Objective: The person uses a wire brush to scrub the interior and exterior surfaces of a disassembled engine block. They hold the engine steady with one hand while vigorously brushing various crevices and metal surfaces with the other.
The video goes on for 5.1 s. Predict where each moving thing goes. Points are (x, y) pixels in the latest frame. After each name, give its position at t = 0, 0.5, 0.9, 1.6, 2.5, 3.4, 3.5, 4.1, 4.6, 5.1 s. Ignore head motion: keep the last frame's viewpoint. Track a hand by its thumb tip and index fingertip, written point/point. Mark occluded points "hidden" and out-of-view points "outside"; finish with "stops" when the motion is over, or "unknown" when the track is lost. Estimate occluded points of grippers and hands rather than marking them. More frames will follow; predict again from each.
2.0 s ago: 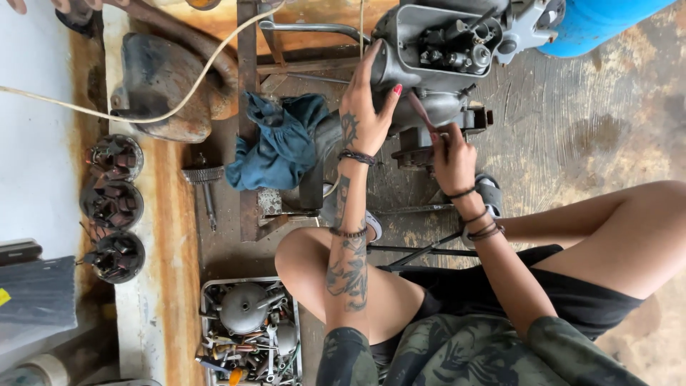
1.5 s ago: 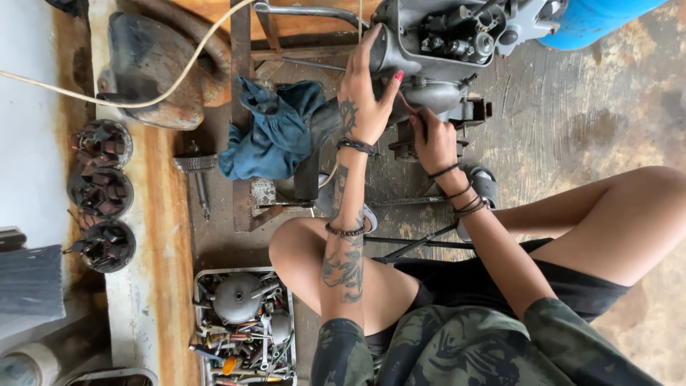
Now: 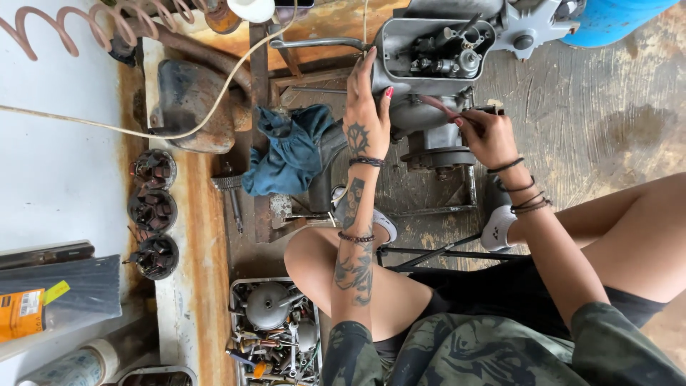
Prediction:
small reddish-handled wire brush: (443, 108) (472, 118) (481, 127) (475, 108) (473, 122) (474, 108) (476, 104) (469, 118) (469, 133) (477, 103)
right hand: (457, 121)/(457, 123) (487, 131)/(486, 133) (483, 147)/(474, 149) (476, 127)/(474, 107) (477, 140)/(473, 120) (480, 112)/(475, 97) (478, 112)/(474, 97) (473, 130)/(471, 112) (475, 142)/(472, 123) (478, 119)/(475, 100)

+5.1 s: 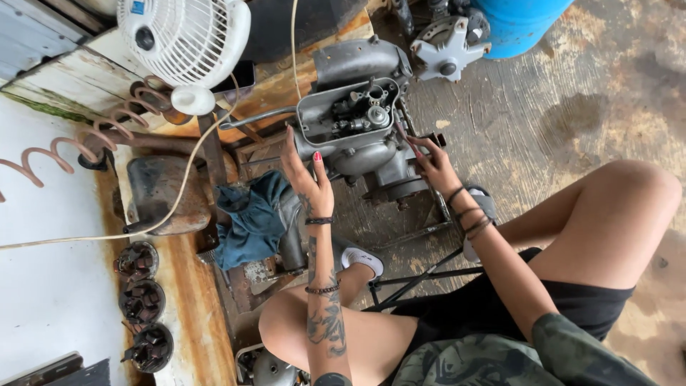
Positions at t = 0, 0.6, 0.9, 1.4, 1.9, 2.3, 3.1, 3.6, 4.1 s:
small reddish-handled wire brush: (408, 143) (413, 149) (405, 128) (405, 140) (405, 149) (417, 144) (409, 98) (419, 151) (391, 158)
right hand: (414, 156)/(407, 141) (420, 158)/(411, 148) (405, 138)/(398, 128) (408, 144)/(401, 133) (410, 155)/(401, 143) (424, 156)/(411, 145) (410, 104)/(409, 101) (429, 154)/(436, 167) (415, 167)/(413, 163)

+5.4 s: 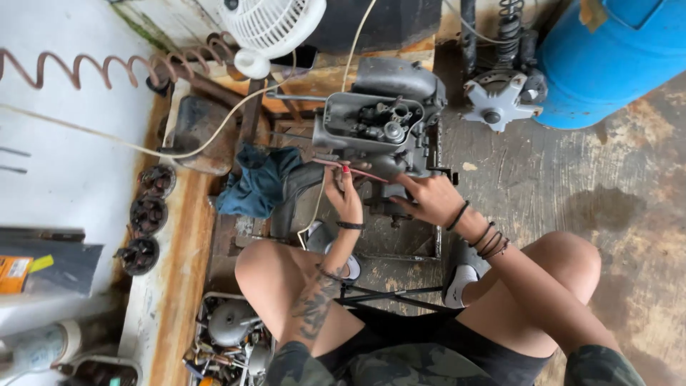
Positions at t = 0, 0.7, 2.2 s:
left hand: (342, 169)/(349, 166) (344, 188)/(334, 164) (345, 183)/(341, 159)
right hand: (395, 200)/(398, 186) (422, 199)/(420, 180) (403, 164)/(412, 159)

